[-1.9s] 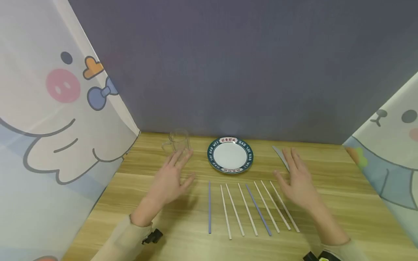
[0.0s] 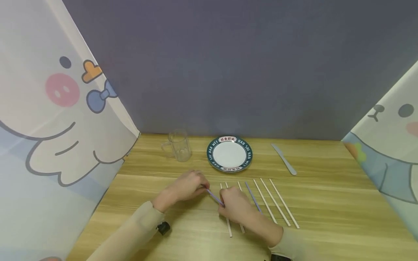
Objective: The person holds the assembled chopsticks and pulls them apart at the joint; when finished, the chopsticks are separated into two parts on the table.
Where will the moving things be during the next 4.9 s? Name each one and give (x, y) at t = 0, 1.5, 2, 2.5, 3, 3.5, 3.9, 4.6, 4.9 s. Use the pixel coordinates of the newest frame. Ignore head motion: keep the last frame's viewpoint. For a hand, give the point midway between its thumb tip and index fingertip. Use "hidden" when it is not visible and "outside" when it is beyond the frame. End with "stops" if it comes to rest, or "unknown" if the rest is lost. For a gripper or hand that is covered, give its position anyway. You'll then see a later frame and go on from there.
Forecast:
blue chopstick half: (210, 192) (223, 179) (210, 175) (191, 172) (190, 175) (189, 176) (189, 178) (187, 178) (185, 178)
blue chopstick half: (220, 202) (245, 179) (258, 173) (289, 174) (296, 178) (295, 180) stops
left hand: (206, 195) (225, 183) (213, 178) (192, 175) (190, 179) (189, 181) (189, 183) (217, 187) (224, 197)
right hand: (224, 211) (247, 184) (262, 178) (292, 178) (300, 183) (301, 186) (298, 188) (267, 181) (244, 197)

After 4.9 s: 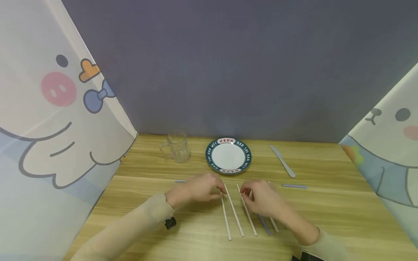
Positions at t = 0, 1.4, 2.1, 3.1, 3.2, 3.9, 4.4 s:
white chopstick half: (222, 199) (223, 197) (222, 180) stops
white chopstick half: (227, 225) (234, 205) (243, 181) stops
left hand: (224, 199) (220, 199) (230, 186) stops
right hand: (244, 199) (235, 212) (236, 186) (242, 187) stops

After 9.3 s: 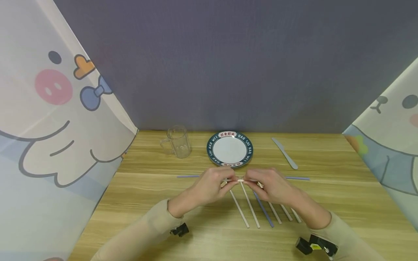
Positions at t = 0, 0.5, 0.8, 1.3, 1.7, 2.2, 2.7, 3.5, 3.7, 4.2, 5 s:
white chopstick half: (229, 181) (229, 180) (229, 181) (229, 181) (228, 181) (227, 180) (227, 182) (203, 171) (199, 174) (189, 178) (190, 182)
white chopstick half: (250, 181) (249, 181) (249, 182) (250, 182) (249, 182) (247, 181) (248, 182) (278, 168) (283, 169) (303, 173) (298, 181)
left hand: (238, 187) (238, 187) (238, 188) (238, 187) (237, 188) (236, 187) (236, 187) (212, 176) (206, 178) (192, 181) (190, 186)
right hand: (246, 188) (247, 187) (246, 188) (247, 189) (246, 189) (245, 188) (245, 188) (274, 174) (280, 173) (304, 179) (299, 185)

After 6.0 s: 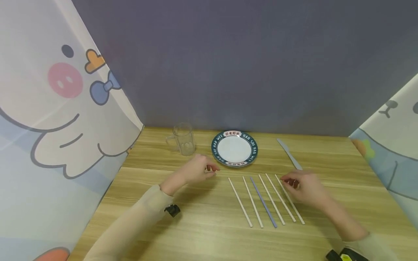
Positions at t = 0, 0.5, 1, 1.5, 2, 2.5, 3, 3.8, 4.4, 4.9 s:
white chopstick half: (234, 190) (234, 190) (236, 194) (238, 196) (235, 174) (232, 173) (231, 174) (231, 174) (232, 176) (205, 162)
white chopstick half: (246, 215) (246, 215) (246, 214) (249, 205) (252, 177) (252, 175) (251, 176) (252, 176) (252, 178) (297, 160)
left hand: (216, 175) (237, 189) (238, 200) (236, 198) (242, 181) (241, 179) (239, 180) (239, 180) (239, 182) (210, 166)
right hand: (285, 186) (255, 198) (244, 213) (246, 208) (251, 182) (246, 180) (246, 180) (245, 180) (247, 181) (294, 163)

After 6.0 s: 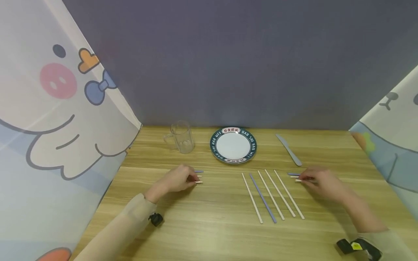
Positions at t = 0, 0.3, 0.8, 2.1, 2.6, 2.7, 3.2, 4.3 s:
white chopstick half: (194, 182) (194, 182) hidden (185, 181) (185, 181) (185, 181) (185, 181) hidden
white chopstick half: (247, 186) (247, 186) (247, 186) (246, 195) (239, 187) (239, 183) (233, 175) (222, 164)
white chopstick half: (257, 210) (257, 210) (257, 210) (255, 207) (254, 192) (251, 186) (242, 176) (273, 161)
left hand: (194, 187) (195, 186) (206, 182) (246, 198) (241, 193) (239, 188) (234, 182) (222, 171)
right hand: (304, 185) (303, 186) (298, 182) (255, 213) (257, 199) (254, 192) (244, 183) (271, 166)

